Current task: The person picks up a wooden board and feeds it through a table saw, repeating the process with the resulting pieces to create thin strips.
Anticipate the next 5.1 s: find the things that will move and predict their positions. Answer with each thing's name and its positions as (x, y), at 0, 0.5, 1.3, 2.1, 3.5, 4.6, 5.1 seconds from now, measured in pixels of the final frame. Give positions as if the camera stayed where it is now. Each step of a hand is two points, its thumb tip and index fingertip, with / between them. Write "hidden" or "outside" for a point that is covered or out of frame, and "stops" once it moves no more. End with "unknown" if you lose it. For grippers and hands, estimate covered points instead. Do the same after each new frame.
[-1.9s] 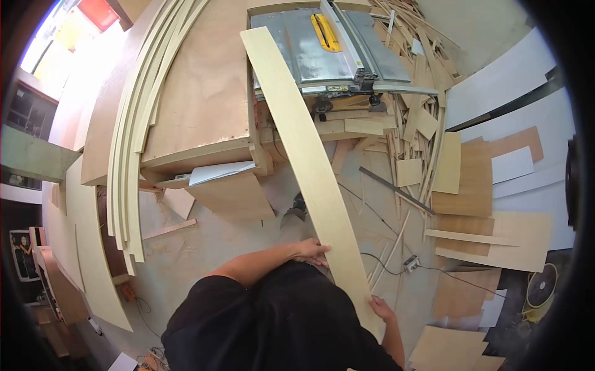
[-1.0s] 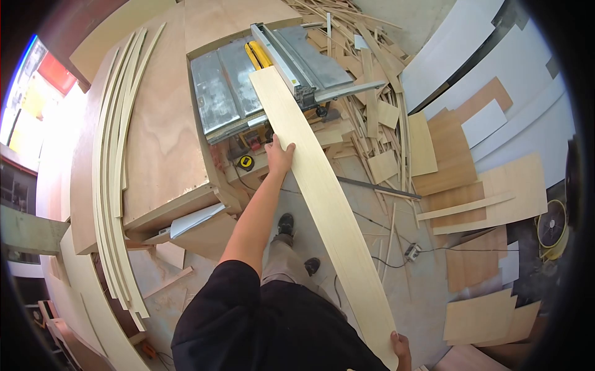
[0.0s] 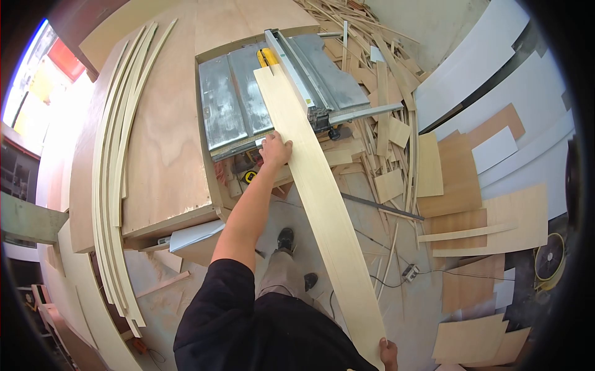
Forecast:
long pale wooden board: (325, 204) (307, 157) (287, 114) (300, 136) (271, 83) (264, 61) (257, 49)
left hand: (289, 144)/(275, 134) (272, 106)/(263, 100) (273, 113)/(264, 104) (296, 170)/(285, 158) (280, 139)/(273, 128) (274, 117)/(266, 110) (283, 141)/(275, 122)
right hand: (383, 338)/(381, 346) (374, 306)/(374, 316) (349, 231)/(355, 246) (371, 310)/(374, 318) (321, 166)/(332, 184) (315, 140)/(305, 141) (300, 130)/(313, 120)

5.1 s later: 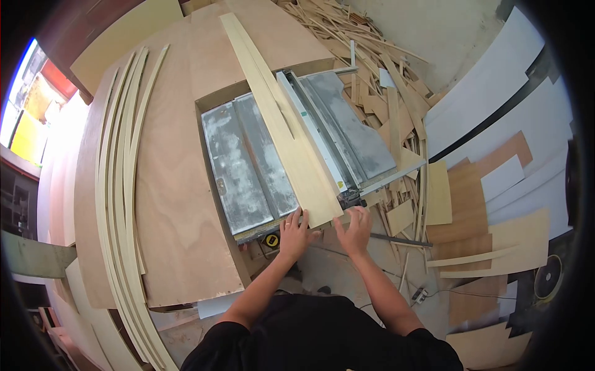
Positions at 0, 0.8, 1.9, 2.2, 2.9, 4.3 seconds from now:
long pale wooden board: (281, 122) (256, 99) (240, 68) (233, 59) (233, 59) (252, 147)
narrow pale wooden strip: hidden hidden (267, 76) (267, 76) (253, 76) (146, 146)
left hand: (314, 230)/(305, 210) (296, 187)/(287, 171) (265, 127)/(261, 120) (266, 91)/(261, 88) (246, 61)/(244, 74) (277, 219)/(274, 217)
right hand: (333, 221)/(346, 208) (301, 172)/(306, 160) (319, 187)/(339, 167) (319, 185)/(340, 167) (319, 183)/(339, 168) (325, 202)/(341, 183)

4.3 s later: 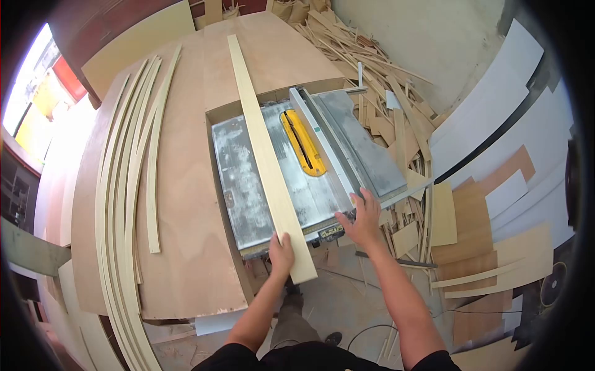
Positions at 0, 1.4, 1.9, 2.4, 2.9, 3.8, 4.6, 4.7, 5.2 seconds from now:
long pale wooden board: (265, 158) (382, 335) (383, 329) (378, 316) (368, 289) (343, 236) (353, 255) (357, 261) (353, 252)
left hand: (287, 234)/(283, 233) (364, 284)/(346, 271) (358, 274)/(344, 263) (354, 262)/(340, 255) (342, 231)/(326, 222) (343, 241)/(328, 229) (333, 217)/(319, 209) (336, 222)/(323, 215) (359, 280)/(345, 269)
right hand: (339, 216)/(355, 197) outside outside outside outside (398, 357)/(395, 361) (398, 368)/outside outside outside

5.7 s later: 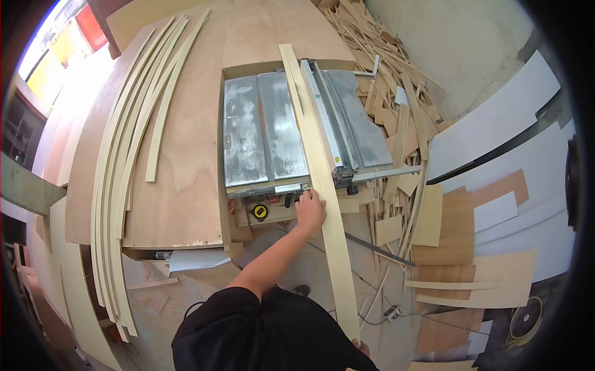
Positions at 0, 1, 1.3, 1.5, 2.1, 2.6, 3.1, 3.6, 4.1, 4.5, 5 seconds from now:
long pale wooden board: (324, 181) (314, 151) (315, 150) (314, 146) (313, 137) (308, 124) (325, 105) (494, 249) hidden (316, 174) (334, 254)
left hand: (323, 203)/(312, 190) (319, 189)/(309, 174) (315, 172)/(305, 160) (320, 198)/(310, 184) (322, 201)/(312, 185) (313, 163)/(304, 152) (310, 154)/(299, 124) (439, 167)/(463, 157) unknown
right hand: (354, 339)/(353, 343) (339, 235)/(344, 250) (336, 223)/(339, 235) (341, 266)/(341, 272) (344, 278)/(340, 285) (337, 235)/(333, 244) (378, 195)/(365, 203) unknown

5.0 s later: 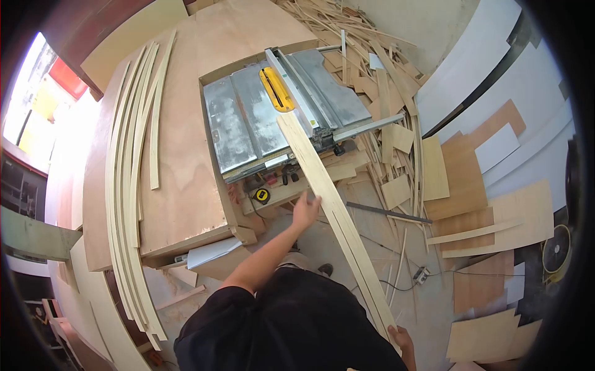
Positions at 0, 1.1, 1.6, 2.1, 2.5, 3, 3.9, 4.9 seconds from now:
long pale wooden board: (337, 213) (320, 177) (315, 164) (310, 154) (306, 144) (301, 135) (296, 88) (255, 161)
thin flexible wooden strip: hidden hidden hidden hidden hidden hidden (283, 111) (322, 77)
left hand: (319, 199)/(305, 192) (294, 133)/(286, 131) (297, 147)/(293, 143) (292, 137)/(287, 132) (290, 136)/(287, 132) (288, 131)/(285, 129) (289, 122)/(283, 121) (291, 193)/(289, 184)
right hand: (389, 327)/(388, 330) (381, 305)/(380, 315) (373, 286)/(377, 297) (362, 260)/(370, 273) (352, 236)/(363, 249) (344, 217)/(355, 232) (333, 180)/(340, 189) (338, 216)/(328, 228)

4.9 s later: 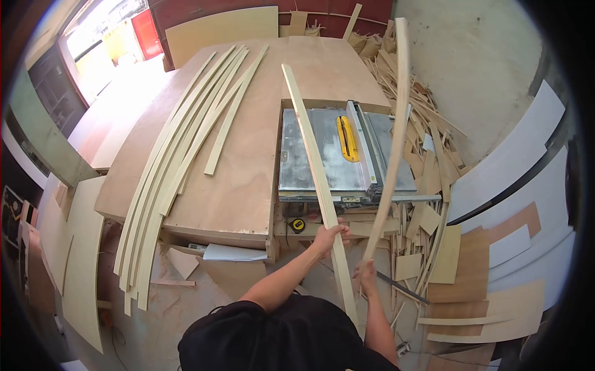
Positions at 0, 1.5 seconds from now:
long pale wooden board: (323, 190) (277, 181)
thin flexible wooden strip: (398, 144) (516, 229)
left hand: (343, 226)/(342, 220) (281, 182)/(281, 183)
right hand: (371, 259)/(357, 268) (422, 346)/(409, 345)

